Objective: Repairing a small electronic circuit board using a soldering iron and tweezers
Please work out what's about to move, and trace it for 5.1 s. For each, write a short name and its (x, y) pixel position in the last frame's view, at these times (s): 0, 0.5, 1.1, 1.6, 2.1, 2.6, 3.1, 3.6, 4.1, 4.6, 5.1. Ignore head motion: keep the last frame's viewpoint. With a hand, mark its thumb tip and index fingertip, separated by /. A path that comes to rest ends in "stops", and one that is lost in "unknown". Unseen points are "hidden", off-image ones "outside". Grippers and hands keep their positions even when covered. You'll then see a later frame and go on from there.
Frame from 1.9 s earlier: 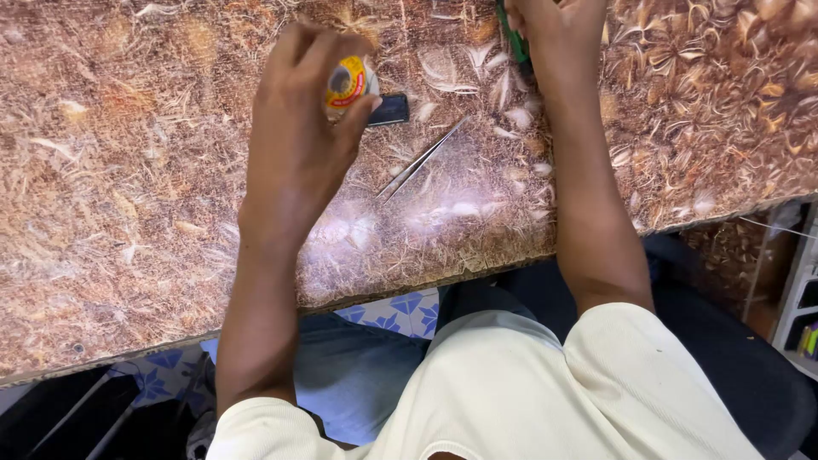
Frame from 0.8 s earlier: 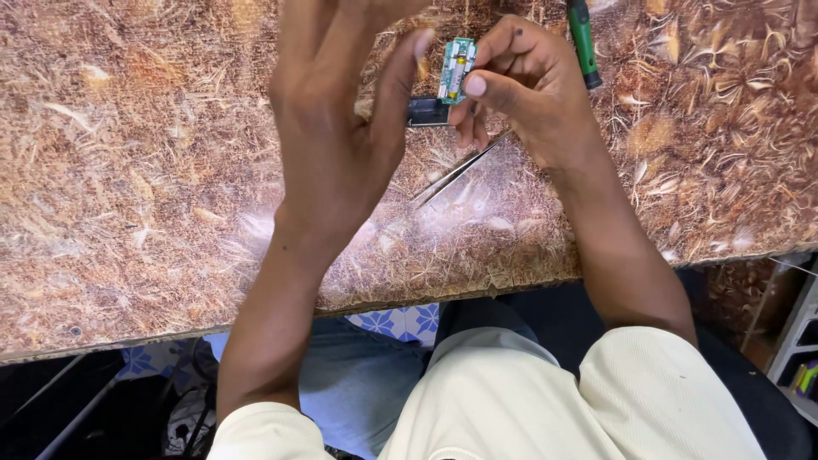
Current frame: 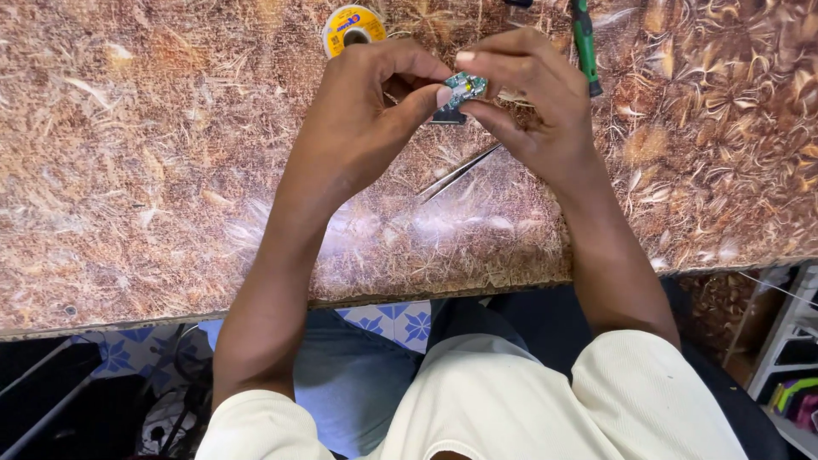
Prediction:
small green circuit board: (464, 89) (453, 87) (446, 106) stops
black plastic casing half: (446, 116) (446, 116) (424, 112) (427, 115) (426, 119) (429, 120) (435, 119) (435, 117) (433, 118) stops
left hand: (449, 91)/(456, 91) (406, 83)/(427, 80) (381, 120)/(409, 104) (393, 115)/(414, 99) (388, 117)/(409, 106) (382, 114)/(410, 103) (430, 150)/(424, 97) (432, 138)/(423, 95) stops
right hand: (460, 103)/(465, 61) (451, 101)/(458, 69) (444, 128)/(456, 89) (444, 136)/(452, 90) (446, 126)/(446, 88) (450, 128)/(445, 89) (450, 126)/(454, 85) (453, 130)/(455, 86) (452, 129)/(452, 86) (447, 128)/(449, 89) (444, 131)/(450, 88)

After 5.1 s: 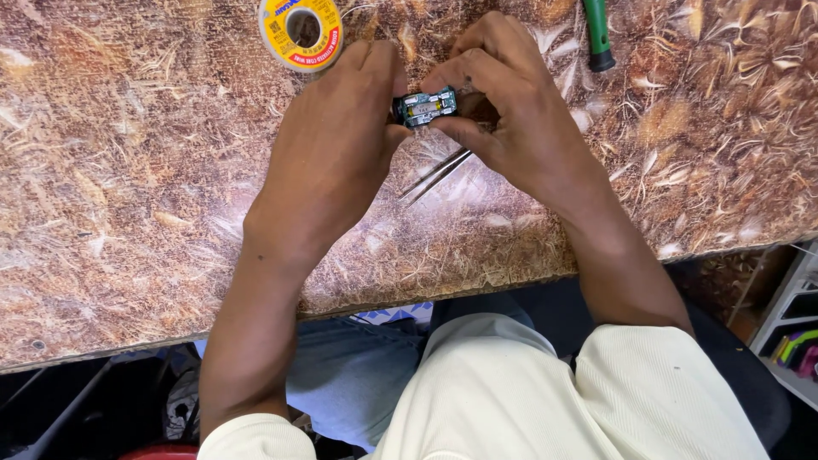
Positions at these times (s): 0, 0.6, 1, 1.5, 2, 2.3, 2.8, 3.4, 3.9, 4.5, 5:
small green circuit board: (428, 107) (427, 107) (427, 108) (425, 111) (429, 98) (455, 73) (471, 66) (468, 72) (464, 66) (453, 68) (454, 75)
black plastic casing half: (405, 111) (410, 108) (406, 105) (404, 107) (409, 97) (434, 62) (461, 51) (460, 66) (461, 64) (447, 59) (449, 65)
left hand: (404, 140)/(393, 95) (390, 131)/(396, 98) (388, 130)/(396, 93) (389, 130)/(393, 98) (395, 113)/(400, 83) (424, 84)/(428, 35) (435, 60)/(460, 26) (433, 70)/(452, 46) (434, 64)/(456, 38) (456, 82)/(455, 52) (461, 81)/(459, 56)
right hand: (424, 130)/(427, 81) (426, 129)/(436, 88) (432, 123)/(444, 92) (425, 126)/(455, 105) (426, 114)/(444, 76) (451, 90)/(476, 51) (461, 79)/(496, 45) (460, 88)/(500, 49) (460, 85)/(478, 45) (481, 79)/(476, 28) (484, 68)/(479, 56)

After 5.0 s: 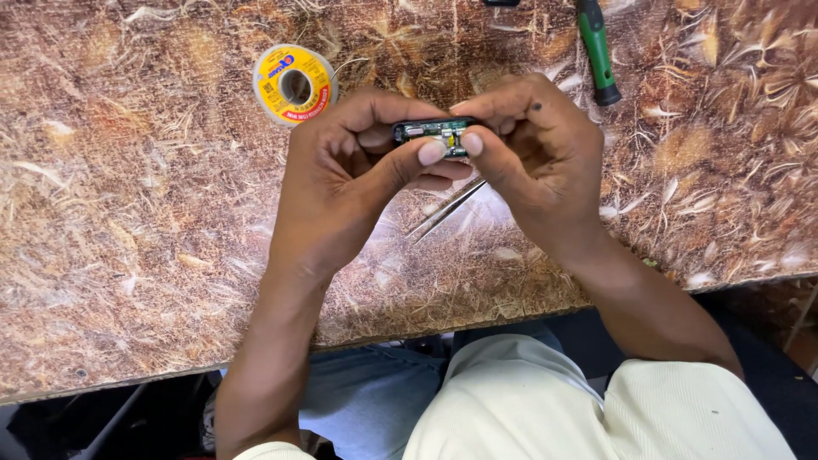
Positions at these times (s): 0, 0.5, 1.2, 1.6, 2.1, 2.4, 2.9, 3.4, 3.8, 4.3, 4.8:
left hand: (440, 148)/(441, 121) (430, 155)/(433, 133) (429, 153)/(447, 132) (437, 159)/(449, 142) (438, 161)/(449, 147) (446, 160)/(452, 154) (453, 164)/(454, 144) (447, 164)/(446, 157) (438, 155)/(443, 159) (439, 156)/(445, 155) (437, 154)/(445, 149)
right hand: (468, 130)/(464, 115) (464, 139)/(464, 125) (452, 145)/(450, 103) (464, 140)/(458, 114) (452, 150)/(457, 114) (455, 143)/(462, 120) (451, 151)/(458, 116) (448, 155)/(457, 123) stops

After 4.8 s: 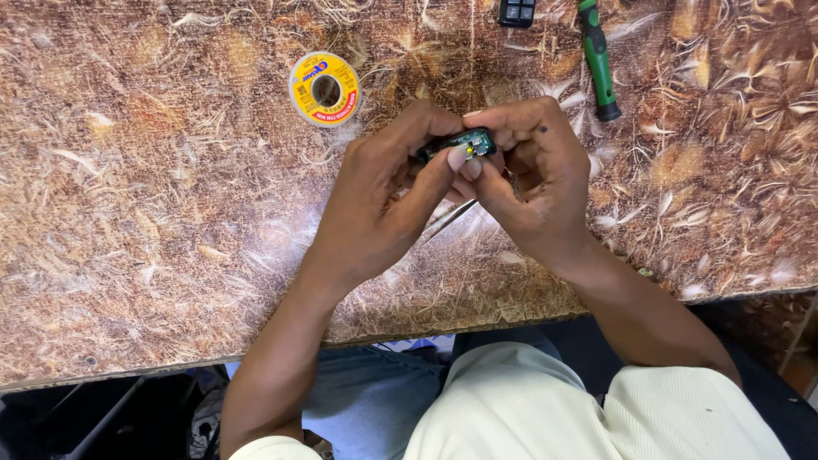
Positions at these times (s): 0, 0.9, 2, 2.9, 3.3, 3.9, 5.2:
left hand: (463, 149)/(468, 147) (472, 155)/(464, 161) (475, 153)/(467, 154) (472, 154)/(463, 159) (474, 157)/(466, 157) (469, 156)/(466, 158) (475, 164)/(476, 161)
right hand: (463, 157)/(478, 126) (468, 158)/(477, 136) (465, 158)/(476, 133) (465, 160)/(476, 138) (469, 157)/(479, 134) (468, 164)/(478, 137) (469, 162)/(483, 142)

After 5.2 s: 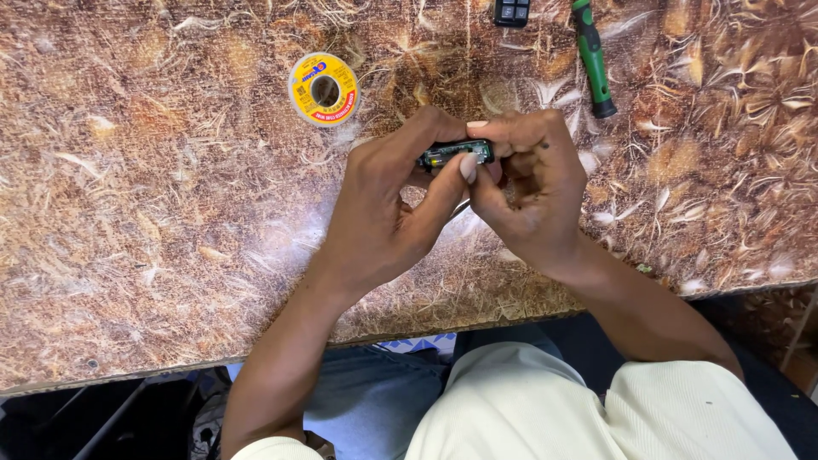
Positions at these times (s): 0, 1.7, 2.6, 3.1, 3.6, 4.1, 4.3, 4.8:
small green circuit board: (458, 156) (500, 194) (483, 165) stops
black plastic casing half: (454, 149) (495, 187) (483, 160) stops
soldering iron: hidden hidden (710, 204) (704, 214) (693, 213) (688, 219) stops
left hand: (474, 158)/(476, 156) (513, 199)/(507, 195) (492, 167)/(498, 168) (491, 168)/(495, 163) stops
right hand: (468, 159)/(482, 139) outside (793, 225)/(765, 194) (778, 243)/(753, 208) (764, 243)/(755, 209) (756, 252)/(747, 210) stops

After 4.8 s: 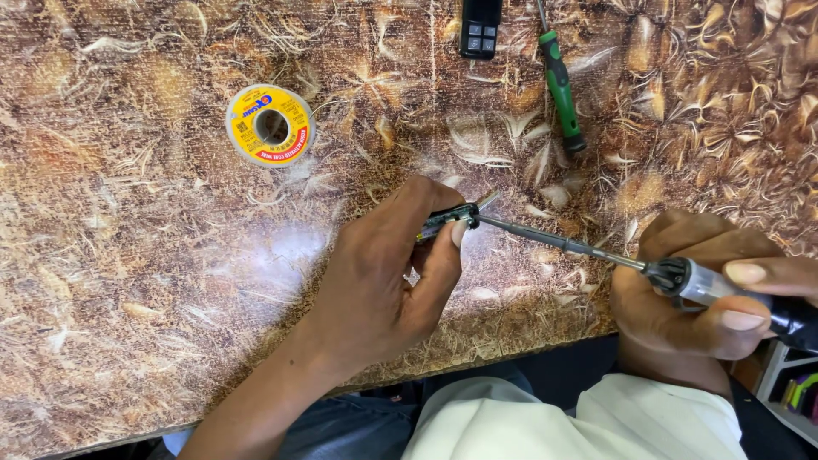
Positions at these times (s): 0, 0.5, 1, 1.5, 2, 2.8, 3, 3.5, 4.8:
small green circuit board: (447, 221) (447, 220) (444, 220) (445, 219) (444, 219) (486, 308) (482, 308) (481, 308) (441, 221)
black plastic casing half: (447, 215) (447, 214) (444, 213) (445, 213) (444, 213) (487, 302) (483, 301) (480, 301) (445, 219)
soldering iron: (667, 275) (665, 278) (657, 288) (653, 289) (653, 288) (500, 163) (489, 154) (487, 152) (769, 387)
left hand: (460, 228)/(462, 222) (458, 229)/(463, 227) (455, 227)/(459, 225) (455, 226)/(459, 224) (456, 226)/(458, 221) (492, 319)/(485, 311) (492, 320)/(480, 309) (483, 317)/(478, 310) (448, 227)/(441, 209)
right hand: (744, 318)/(724, 269) (739, 318)/(729, 272) (731, 340)/(700, 295) (714, 328)/(710, 300) (722, 342)/(721, 301) (533, 200)/(532, 160) (520, 191)/(519, 147) (520, 191)/(519, 145) (780, 394)/(773, 374)

